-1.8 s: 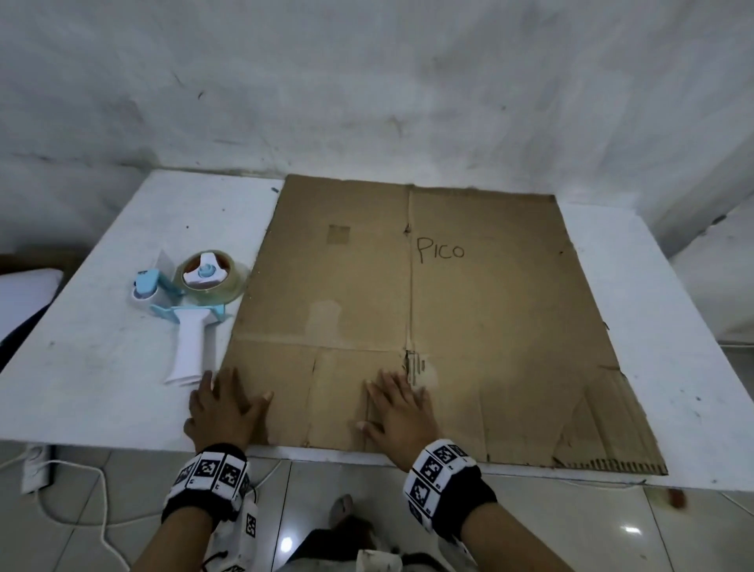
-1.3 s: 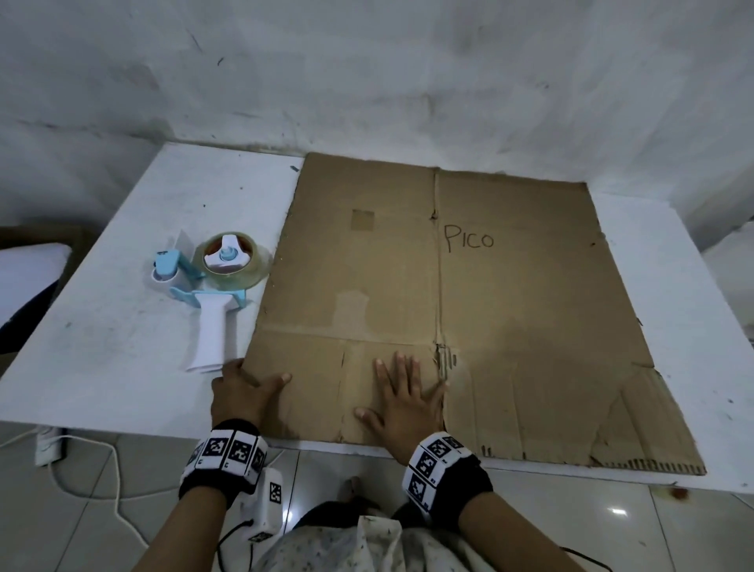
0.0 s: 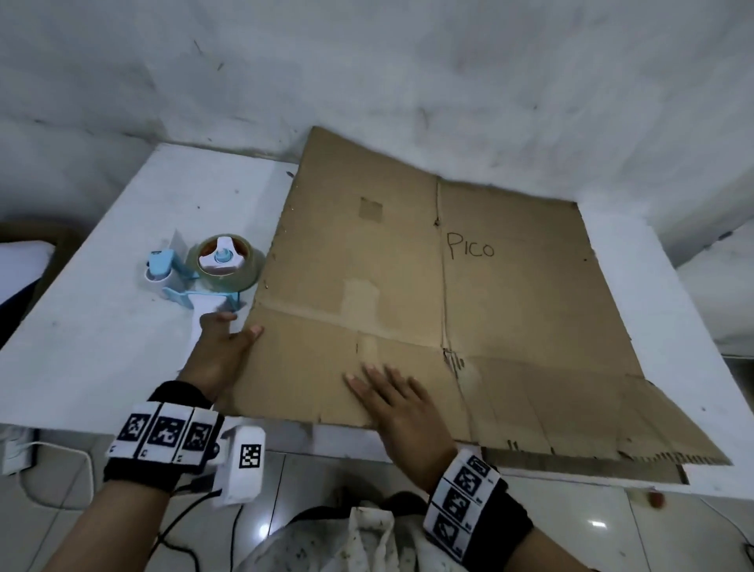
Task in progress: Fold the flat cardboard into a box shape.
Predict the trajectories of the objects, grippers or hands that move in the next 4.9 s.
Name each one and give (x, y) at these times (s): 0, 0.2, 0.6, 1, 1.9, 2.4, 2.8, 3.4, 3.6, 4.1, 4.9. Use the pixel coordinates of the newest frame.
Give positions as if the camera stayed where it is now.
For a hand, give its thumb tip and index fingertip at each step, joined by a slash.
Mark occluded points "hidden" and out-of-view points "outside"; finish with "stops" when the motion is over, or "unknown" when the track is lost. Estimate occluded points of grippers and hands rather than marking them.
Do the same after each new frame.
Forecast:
brown cardboard box: (448, 309) (453, 289) (454, 289) (456, 285) (444, 282) (451, 282) (454, 275) (486, 230) (537, 132) (613, 70) (505, 222)
left hand: (259, 320)/(241, 312) (258, 305)/(277, 299) (316, 345)/(313, 331) (331, 308)/(317, 306) (450, 318)/(453, 284) (475, 301)/(464, 287) (468, 314)/(457, 296) (545, 197)/(520, 185) outside unknown
right hand: (378, 433)/(349, 375) (392, 360)/(366, 345) (352, 339)/(362, 323) (363, 300)/(364, 292) (489, 329)/(474, 284) (519, 484)/(516, 438) (553, 415)/(556, 383) (665, 226)/(669, 195) outside outside (731, 112)/(753, 68)

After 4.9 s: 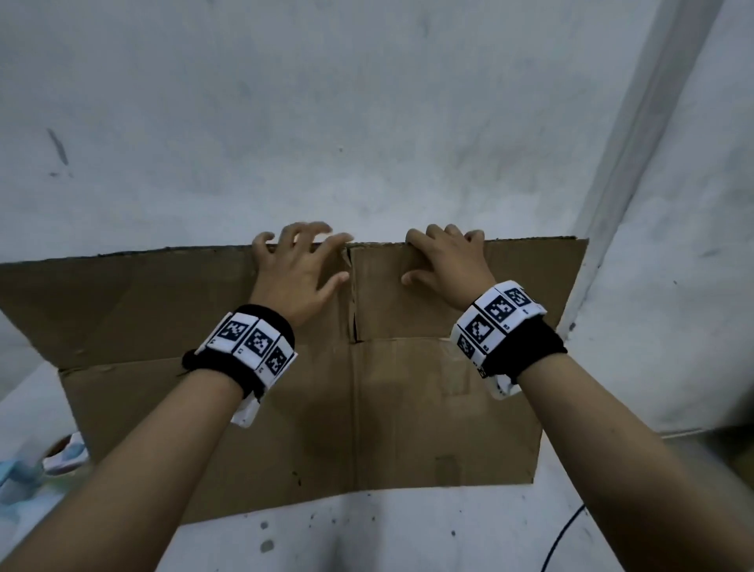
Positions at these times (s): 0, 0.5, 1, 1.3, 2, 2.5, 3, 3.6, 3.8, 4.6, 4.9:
brown cardboard box: (348, 360) (345, 364) (344, 372) (342, 372) (340, 369) (331, 392) (354, 392) (393, 392) (392, 389) (376, 404) (369, 398)
left hand: (340, 269)/(339, 241) (330, 249)/(335, 241) (329, 255)/(334, 247) (326, 273)/(327, 246) (317, 281)/(281, 267) (314, 287)/(287, 271) (318, 280)/(304, 266) (281, 285)/(281, 271) (282, 281)/(284, 276) (286, 292)/(270, 304) (235, 270)/(257, 255)
right hand: (402, 271)/(409, 243) (427, 369)/(417, 362) (411, 332)/(414, 268) (415, 307)/(395, 237) (399, 293)/(399, 223) (385, 328)/(400, 342) (342, 321)/(337, 292) (339, 293)/(316, 281) (343, 293)/(321, 281) (346, 304)/(318, 296) (342, 323)/(314, 310)

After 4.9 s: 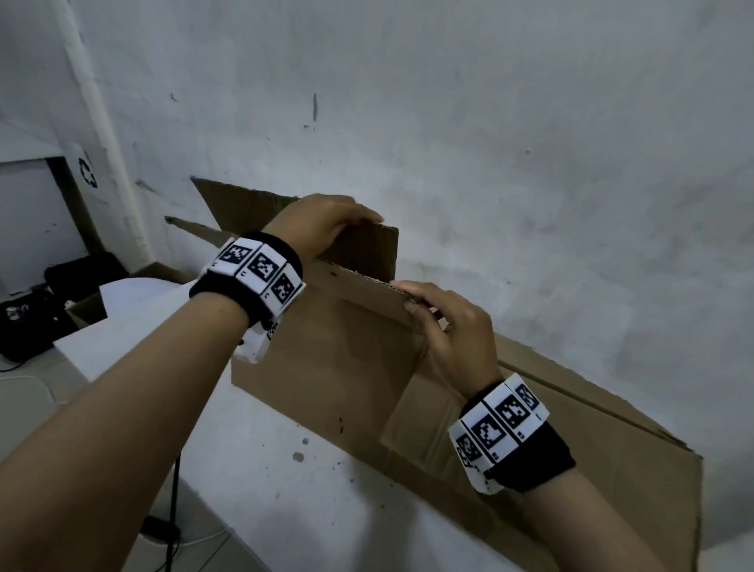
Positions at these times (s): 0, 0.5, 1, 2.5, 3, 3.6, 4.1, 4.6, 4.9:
brown cardboard box: (406, 383) (409, 387) (391, 378) (406, 393) (412, 398) (375, 382) (381, 382) (348, 371) (328, 354)
left hand: (352, 220)/(378, 216) (340, 230)/(357, 232) (335, 231)/(342, 201) (447, 380)/(419, 353) (363, 344)/(369, 328) (327, 312)/(344, 309) (297, 298)/(317, 283) (253, 279)/(250, 294) (245, 278)/(248, 284)
right hand: (410, 301)/(394, 278) (389, 420)/(364, 385) (361, 343)/(378, 261) (544, 424)/(533, 385) (482, 400)/(485, 365) (371, 375)/(392, 347) (400, 414)/(407, 397) (393, 418)/(407, 409) (374, 446)/(404, 446)

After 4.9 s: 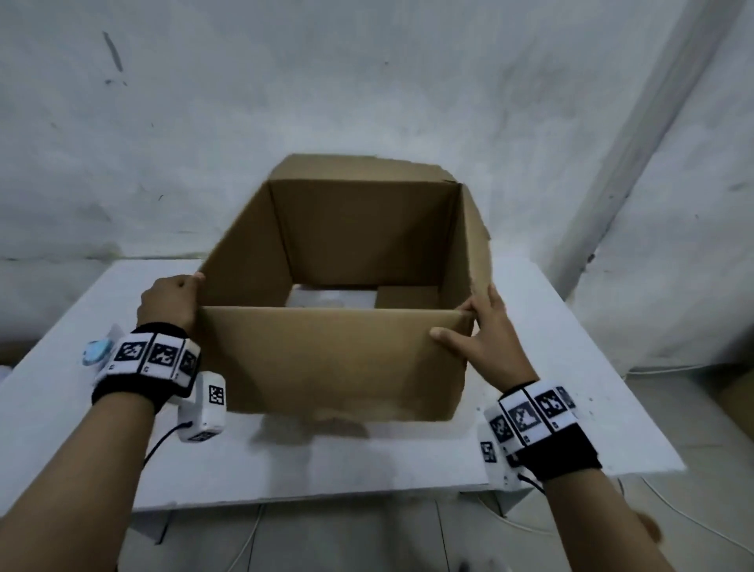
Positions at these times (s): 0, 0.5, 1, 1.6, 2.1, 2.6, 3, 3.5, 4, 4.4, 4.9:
brown cardboard box: (344, 295) (336, 268) (348, 303) (356, 302) (345, 306) (343, 307) (349, 309) (334, 306) (349, 307) (356, 296) (398, 289)
left hand: (199, 273)/(195, 281) (170, 230)/(187, 245) (202, 298)/(211, 292) (192, 295)/(208, 277) (191, 298)/(208, 280) (192, 300)/(208, 282) (200, 291)/(189, 279) (179, 255)/(171, 231) (303, 311)/(301, 274) (359, 280)/(340, 255) (490, 236)/(456, 229)
right hand: (432, 332)/(452, 318) (442, 274)/(483, 266) (446, 313)/(477, 305) (471, 306)/(499, 304) (436, 293)/(439, 266) (401, 277)/(409, 248) (413, 293)/(415, 270) (399, 288)/(413, 263) (397, 293)/(409, 268) (434, 279)/(418, 258) (465, 259)/(446, 265)

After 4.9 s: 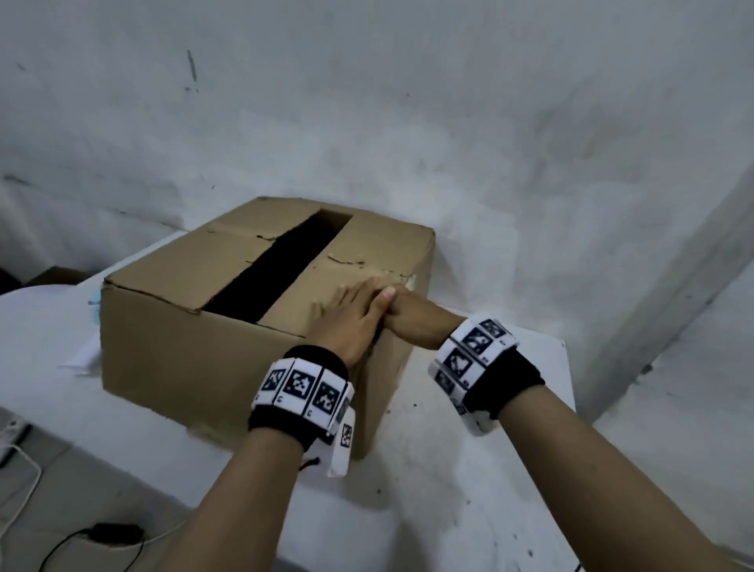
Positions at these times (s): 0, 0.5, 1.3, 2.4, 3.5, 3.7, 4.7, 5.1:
brown cardboard box: (271, 318) (256, 335) (253, 326) (276, 321) (278, 320) (282, 315) (280, 335) (289, 319)
left hand: (392, 292)/(379, 274) (395, 298)/(381, 275) (435, 287)/(411, 251) (364, 245)/(357, 227) (349, 267)/(335, 282) (338, 254)/(323, 258) (273, 299)/(285, 291) (283, 400)/(233, 385)
right hand: (369, 310)/(363, 311) (433, 230)/(435, 231) (423, 219)/(421, 211) (421, 203)/(417, 201) (425, 194)/(425, 194) (424, 197)/(423, 195) (381, 260)/(369, 246) (377, 267)/(366, 251)

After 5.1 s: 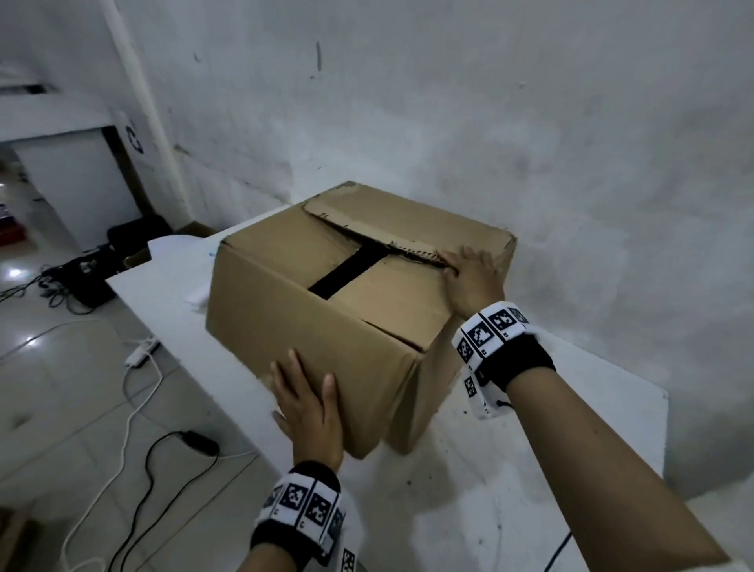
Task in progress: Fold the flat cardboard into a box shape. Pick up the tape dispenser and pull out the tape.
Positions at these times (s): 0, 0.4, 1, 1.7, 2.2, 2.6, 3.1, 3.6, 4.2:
brown cardboard box: (359, 301) (345, 299) (366, 296) (371, 298) (411, 303) (371, 320) stops
blue and white tape dispenser: (203, 292) (203, 292) (203, 292) (203, 292) (203, 292) (203, 292) (203, 292) (218, 249) (151, 150)
left hand: (328, 370)/(293, 346) (241, 376)/(201, 354) (385, 298)/(379, 267) (356, 290)/(371, 272) (251, 247)/(264, 232) (200, 250)/(218, 243) (171, 296)/(174, 292) (185, 307)/(179, 290) (171, 193)/(190, 200)
right hand: (446, 265)/(439, 247) (436, 274)/(440, 255) (449, 258)/(466, 243) (375, 299)/(388, 280) (279, 280)/(286, 243) (197, 270)/(203, 252) (194, 283)/(209, 273) (209, 277)/(234, 275) (174, 195)/(170, 192)

